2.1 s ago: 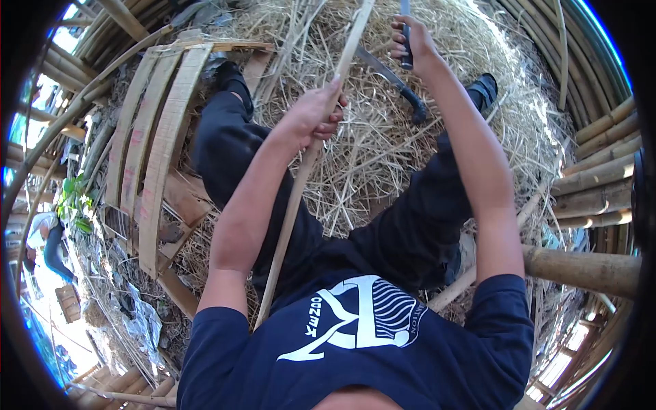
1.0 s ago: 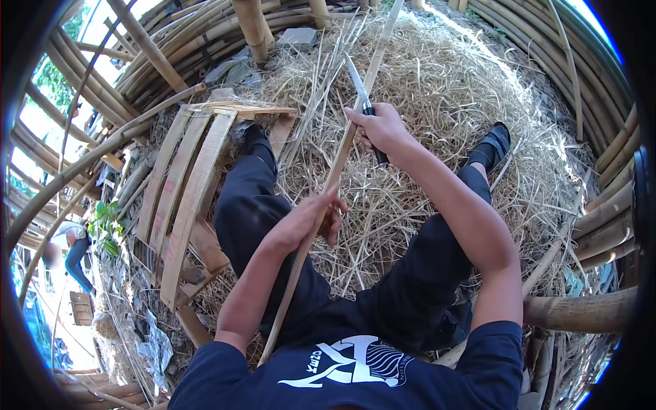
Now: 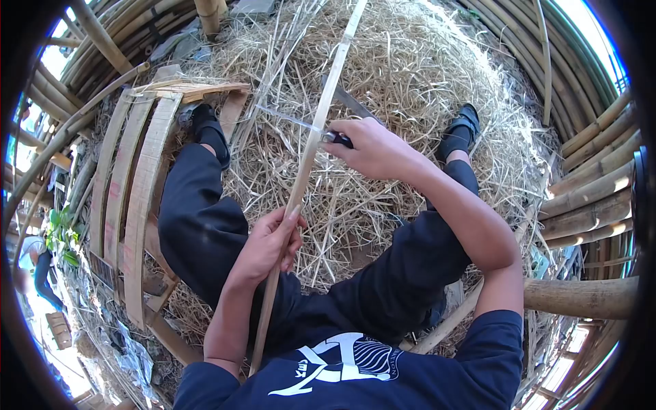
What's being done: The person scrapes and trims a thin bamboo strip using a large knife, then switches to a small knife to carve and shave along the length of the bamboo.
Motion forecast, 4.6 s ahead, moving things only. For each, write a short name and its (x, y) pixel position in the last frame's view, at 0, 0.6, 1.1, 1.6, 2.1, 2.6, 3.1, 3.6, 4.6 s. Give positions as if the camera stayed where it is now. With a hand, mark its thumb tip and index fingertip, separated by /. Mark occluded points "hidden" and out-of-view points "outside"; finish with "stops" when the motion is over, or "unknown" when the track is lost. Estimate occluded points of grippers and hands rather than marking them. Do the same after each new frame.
long thin bamboo strip: (306, 166) (298, 158) (296, 164) (297, 164) (297, 165) (293, 167) (290, 171) (282, 183) (308, 180)
small black-handled knife: (316, 130) (320, 152) (313, 165) (316, 168) (312, 183) (309, 188) (309, 178) (371, 81) (363, 115)
left hand: (295, 209)/(302, 226) (291, 202)/(300, 214) (293, 201)/(299, 213) (292, 202)/(297, 213) (293, 205)/(296, 211) (290, 203)/(292, 205) (287, 203)/(288, 206) (277, 221)/(278, 233) (294, 227)/(289, 237)
right hand: (324, 146)/(335, 141) (329, 163)/(340, 159) (320, 175)/(333, 169) (317, 175)/(333, 163) (316, 190)/(331, 185) (315, 194)/(328, 192) (315, 181)/(331, 171) (378, 90)/(385, 100) (366, 122)/(377, 128)

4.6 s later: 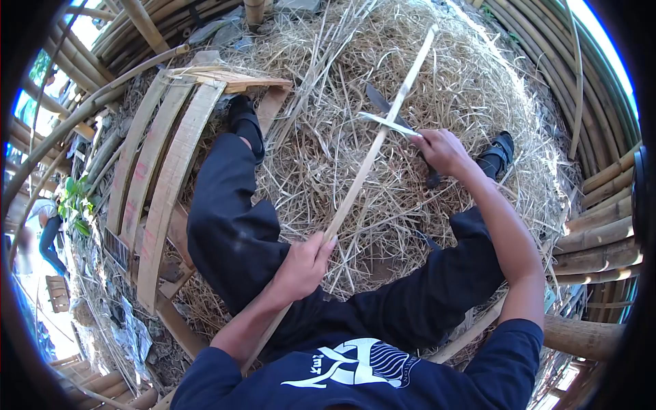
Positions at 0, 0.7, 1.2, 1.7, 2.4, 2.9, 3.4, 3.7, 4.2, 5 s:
long thin bamboo strip: (353, 193) (350, 187) (352, 190) (349, 189) (357, 187) (353, 183) (357, 185) (362, 186) (370, 195) (366, 199)
small black-handled knife: (410, 133) (384, 161) (396, 151) (395, 144) (396, 156) (400, 152) (408, 139) (439, 118) (454, 118) (454, 122)
left hand: (333, 238)/(325, 247) (328, 238)/(321, 249) (328, 243)/(320, 250) (323, 245)/(316, 251) (327, 237)/(327, 249) (324, 240)/(326, 249) (327, 239)/(326, 250) (327, 244)/(324, 254) (333, 251)/(328, 265) (313, 247)/(318, 265)
right hand: (413, 141)/(421, 148) (386, 167)/(400, 170) (400, 155)/(409, 158) (406, 147)/(412, 145) (404, 166)/(407, 162) (404, 157)/(415, 158) (414, 148)/(421, 150) (444, 128)/(447, 138) (457, 127)/(459, 135) (456, 127)/(465, 132)

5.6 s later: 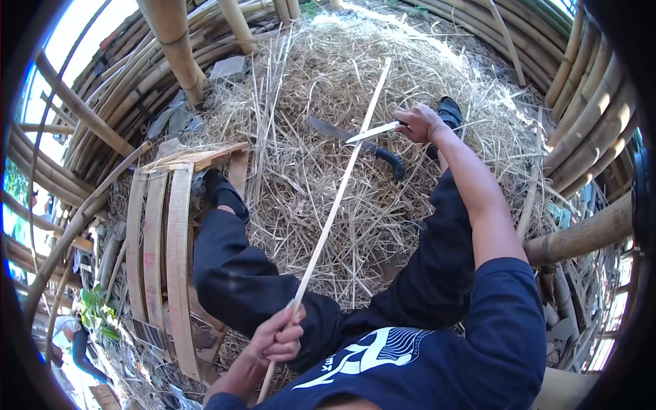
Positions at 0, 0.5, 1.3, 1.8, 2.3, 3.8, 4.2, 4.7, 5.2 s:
long thin bamboo strip: (329, 223) (318, 222) (320, 208) (344, 207) (355, 212) (343, 234) (343, 232) (355, 220) (353, 222)
small black-handled knife: (393, 126) (391, 115) (374, 139) (385, 115) (396, 117) (411, 109) (414, 112) (420, 112) (408, 117)
left hand: (285, 306)/(292, 320) (292, 316)/(305, 332) (322, 283)/(322, 294) (335, 285)/(333, 293) (336, 290)/(328, 298) (306, 346)/(295, 349) (298, 346)/(290, 350) (304, 340)/(294, 346) (302, 334)/(302, 338)
right hand: (393, 126)/(403, 119) (390, 120)/(405, 126) (377, 147)/(391, 150) (392, 127)/(399, 124) (408, 119)/(411, 120) (416, 118)/(420, 121) (410, 133)/(426, 130) (425, 118)/(433, 116) (418, 116)/(421, 115)

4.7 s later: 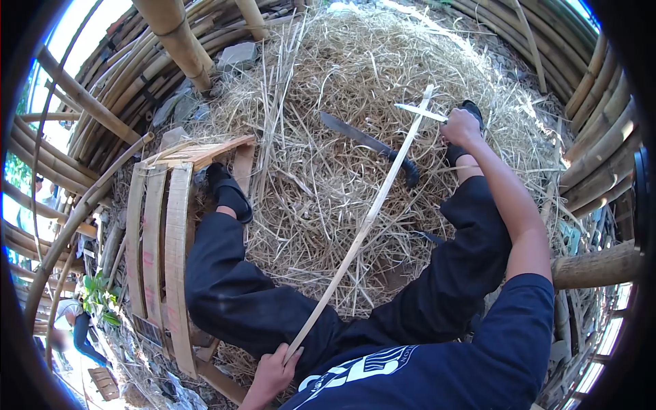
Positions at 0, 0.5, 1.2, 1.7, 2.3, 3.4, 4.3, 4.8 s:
long thin bamboo strip: (362, 234) (360, 234) (357, 229) (344, 217) (350, 223) (349, 211) (311, 247) (334, 232)
small black-handled knife: (441, 118) (428, 121) (424, 110) (395, 113) (392, 116) (435, 55) (403, 124) (367, 134)
left hand: (300, 353)/(290, 358) (298, 348)/(299, 351) (298, 347)/(301, 346) (296, 345)/(300, 343) (296, 348)/(300, 346) (300, 343)/(294, 352) (300, 333)/(298, 352) (329, 317)/(327, 327)
right hand: (446, 126)/(455, 124) (438, 121)/(441, 120) (426, 125)/(433, 132) (402, 120)/(409, 118) (398, 119)/(411, 124) (439, 54)/(433, 69) (395, 114)/(400, 139) (351, 151)/(362, 170)

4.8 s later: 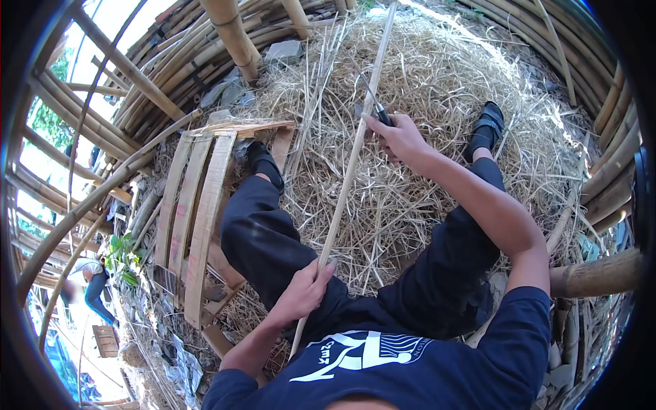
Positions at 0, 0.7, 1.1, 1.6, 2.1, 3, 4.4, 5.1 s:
long thin bamboo strip: (346, 184) (346, 202) (351, 197) (333, 184) (317, 166) (317, 167) (317, 176) (333, 183)
small black-handled knife: (379, 108) (383, 88) (391, 80) (375, 112) (355, 144) (343, 169) (347, 174) (369, 141)
left hand: (332, 265)/(330, 279) (335, 283)/(333, 284) (332, 285)/(343, 294) (319, 237)/(323, 254) (315, 184)/(314, 197) (318, 178)/(318, 185) (315, 191)/(311, 195) (330, 200)/(324, 204)
right hand: (365, 119)/(375, 138) (366, 103)/(377, 117) (377, 90)/(383, 103) (373, 119)/(384, 132) (356, 147)/(372, 154) (343, 169)/(354, 166) (345, 183)/(361, 186) (377, 146)/(383, 148)

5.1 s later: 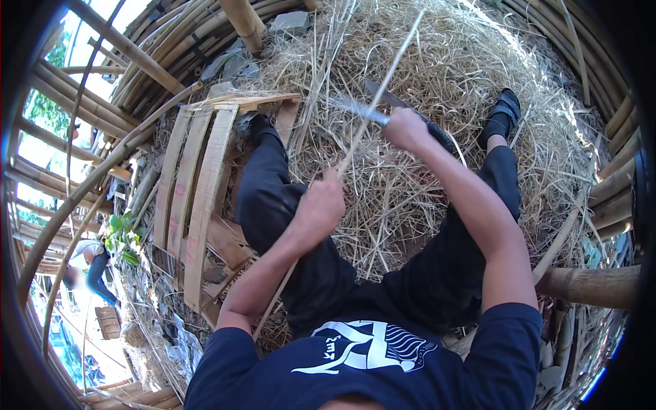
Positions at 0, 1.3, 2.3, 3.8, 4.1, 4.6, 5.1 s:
long thin bamboo strip: (343, 164) (335, 155) (328, 176) (323, 180) (323, 183) (323, 179) (337, 150)
small black-handled knife: (381, 119) (357, 147) (409, 88) (389, 101) stops
left hand: (340, 183)/(332, 186) (330, 179)/(321, 183) (305, 253)/(307, 259) (308, 243)/(313, 250) (308, 242)/(314, 249) (310, 236)/(315, 245) (314, 234)/(318, 243)
right hand: (391, 125)/(397, 127) (372, 148)/(378, 148) (412, 102)/(423, 100) (482, 117)/(480, 128) (494, 94)/(487, 98) (459, 65)/(455, 70) (415, 78)/(411, 81)

